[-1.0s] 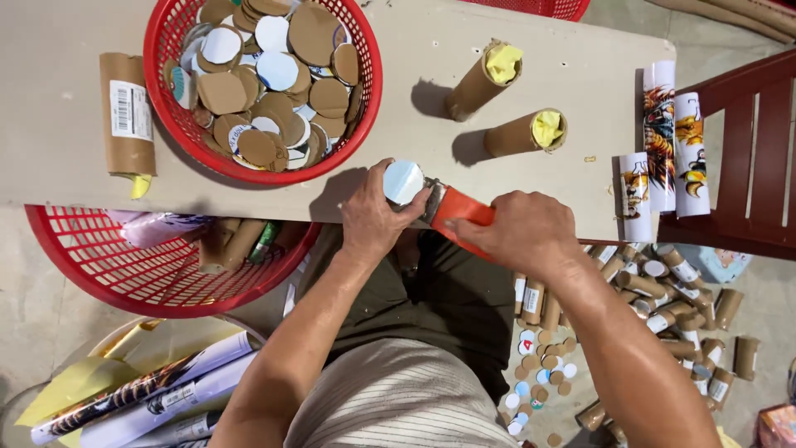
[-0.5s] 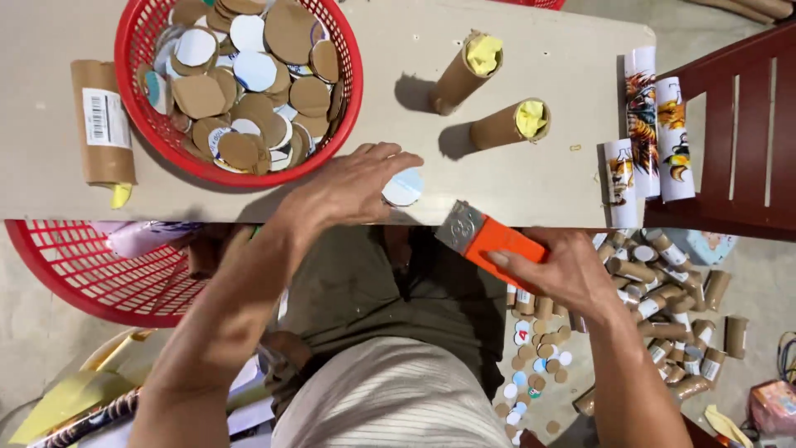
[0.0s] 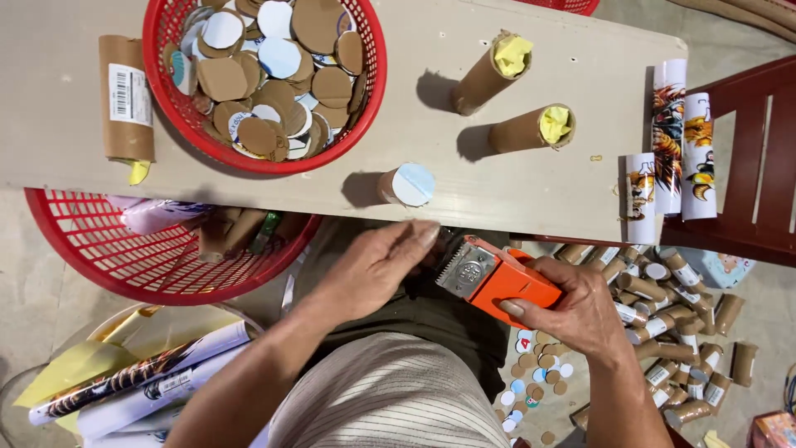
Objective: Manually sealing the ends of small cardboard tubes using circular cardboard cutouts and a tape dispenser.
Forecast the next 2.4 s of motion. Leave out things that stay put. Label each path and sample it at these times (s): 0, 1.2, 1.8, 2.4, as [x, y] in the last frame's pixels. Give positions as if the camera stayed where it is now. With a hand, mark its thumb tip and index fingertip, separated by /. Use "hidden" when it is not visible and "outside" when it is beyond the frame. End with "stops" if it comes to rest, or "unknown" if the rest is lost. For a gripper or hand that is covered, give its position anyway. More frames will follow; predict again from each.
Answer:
orange tape dispenser: [500, 283] [469, 223] [474, 220] [499, 269]
left hand: [426, 241]/[435, 231] [378, 192]/[364, 145] [436, 180]/[419, 158] [423, 193]/[398, 166]
right hand: [506, 306]/[517, 280] [465, 233]/[487, 237] [455, 235]/[511, 243] [498, 285]/[531, 295]

